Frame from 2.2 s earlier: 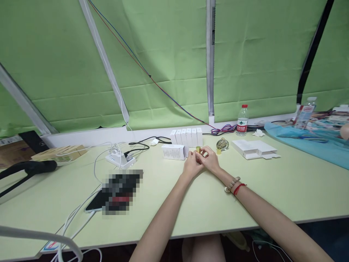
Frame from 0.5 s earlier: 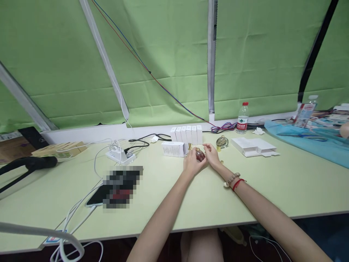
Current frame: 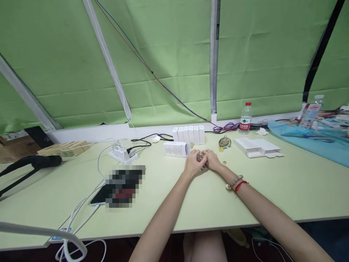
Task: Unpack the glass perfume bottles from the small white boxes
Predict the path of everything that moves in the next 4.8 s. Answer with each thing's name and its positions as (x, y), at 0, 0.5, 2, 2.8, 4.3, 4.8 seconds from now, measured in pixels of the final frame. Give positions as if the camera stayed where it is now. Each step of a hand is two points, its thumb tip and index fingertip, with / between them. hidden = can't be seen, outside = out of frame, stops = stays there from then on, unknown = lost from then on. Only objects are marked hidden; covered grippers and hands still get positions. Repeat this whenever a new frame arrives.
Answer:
round pinkish glass perfume bottle: (201, 158) (212, 173) (208, 165) (209, 165) (222, 145) (228, 143)
gold perfume cap: (192, 146) (192, 146) (211, 146) (223, 147) (216, 146) (216, 146)
left hand: (205, 156)/(203, 157) (214, 168)/(210, 171) (209, 159)/(206, 164) (210, 158)/(207, 164) (209, 162)/(212, 152) (209, 162)/(212, 154)
right hand: (204, 159)/(199, 155) (197, 157)/(193, 148) (208, 148)/(207, 146) (221, 151)/(220, 147) (216, 148)/(222, 142) (220, 145)/(229, 139)

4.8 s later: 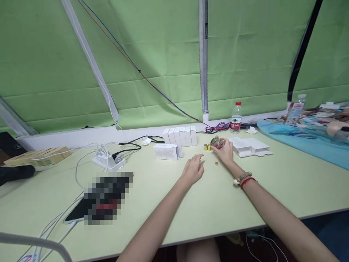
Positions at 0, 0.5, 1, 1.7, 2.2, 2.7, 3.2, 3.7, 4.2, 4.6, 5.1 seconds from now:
small white perfume box: (166, 151) (166, 151) (166, 151) (166, 151) (166, 151) (166, 151) (166, 151) (166, 151) (164, 151) (178, 151) (187, 152)
left hand: (201, 165)/(204, 157) (201, 165)/(205, 158) (202, 165)/(205, 158) (205, 166)/(208, 161) (205, 166)/(208, 162) (202, 165)/(205, 161) (191, 162)/(188, 156) (186, 162)/(180, 152) (174, 153)/(172, 144) (184, 156)/(184, 146) (193, 160)/(192, 148)
right hand: (212, 146)/(221, 139) (214, 147)/(222, 140) (217, 143)/(224, 139) (207, 154)/(211, 156) (205, 148)/(209, 158) (208, 148)/(209, 156) (205, 152)/(206, 159) (198, 158)/(201, 165) (198, 159)/(202, 165) (196, 158)/(194, 158) (200, 152)/(198, 146)

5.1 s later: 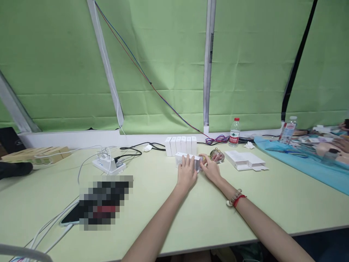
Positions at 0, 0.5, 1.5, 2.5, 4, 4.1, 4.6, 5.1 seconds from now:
small white perfume box: (188, 161) (182, 161) (175, 159) stops
white cardboard box liner: (198, 162) (194, 163) (232, 140) (255, 155) (251, 153) stops
left hand: (194, 169)/(194, 157) (187, 168)/(186, 155) (183, 167)/(179, 155) stops
right hand: (201, 162)/(199, 156) (198, 163)/(199, 165) (239, 148)/(239, 147) (263, 161)/(267, 160) (259, 163)/(267, 162) (257, 163)/(267, 162) (254, 162)/(266, 163) (254, 163)/(263, 162)

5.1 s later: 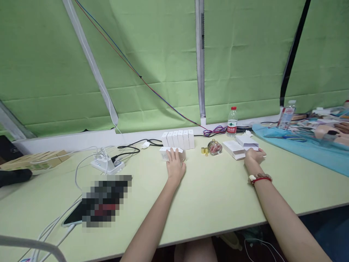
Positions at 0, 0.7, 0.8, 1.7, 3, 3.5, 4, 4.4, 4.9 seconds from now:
small white perfume box: (173, 154) (172, 154) (172, 154) (173, 153) (244, 129) (241, 141) (237, 142) stops

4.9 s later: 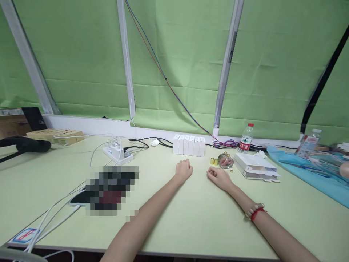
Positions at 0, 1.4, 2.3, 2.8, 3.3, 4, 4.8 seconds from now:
small white perfume box: (202, 147) (206, 146) (203, 161) (199, 164) stops
left hand: (190, 166)/(190, 166) (192, 168)/(192, 167) (199, 169)/(197, 152) (204, 171)/(206, 161) stops
right hand: (208, 173)/(209, 175) (202, 150)/(208, 144) (203, 169)/(208, 159) (204, 168)/(201, 161) (206, 166)/(202, 165) (207, 167)/(204, 165) (203, 170)/(202, 161)

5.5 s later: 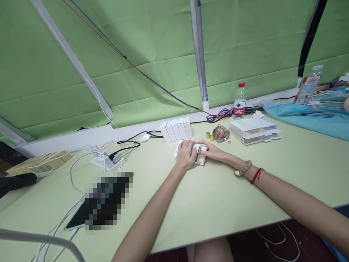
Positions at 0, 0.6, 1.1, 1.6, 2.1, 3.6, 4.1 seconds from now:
small white perfume box: (190, 152) (190, 152) (190, 153) (189, 154) (189, 153) (177, 152) (174, 152)
glass perfume bottle with gold cap: hidden hidden hidden hidden (201, 154) (194, 150) (196, 150)
left hand: (195, 148)/(198, 146) (196, 148)/(199, 146) (196, 148)/(199, 147) (194, 148)/(197, 147) (198, 154)/(198, 147) (150, 147)/(137, 151) (195, 156)/(195, 145)
right hand: (197, 153)/(195, 145) (201, 152)/(197, 144) (200, 151)/(199, 146) (203, 154)/(201, 152) (199, 158)/(196, 156) (202, 153)/(202, 151) (200, 154)/(197, 148)

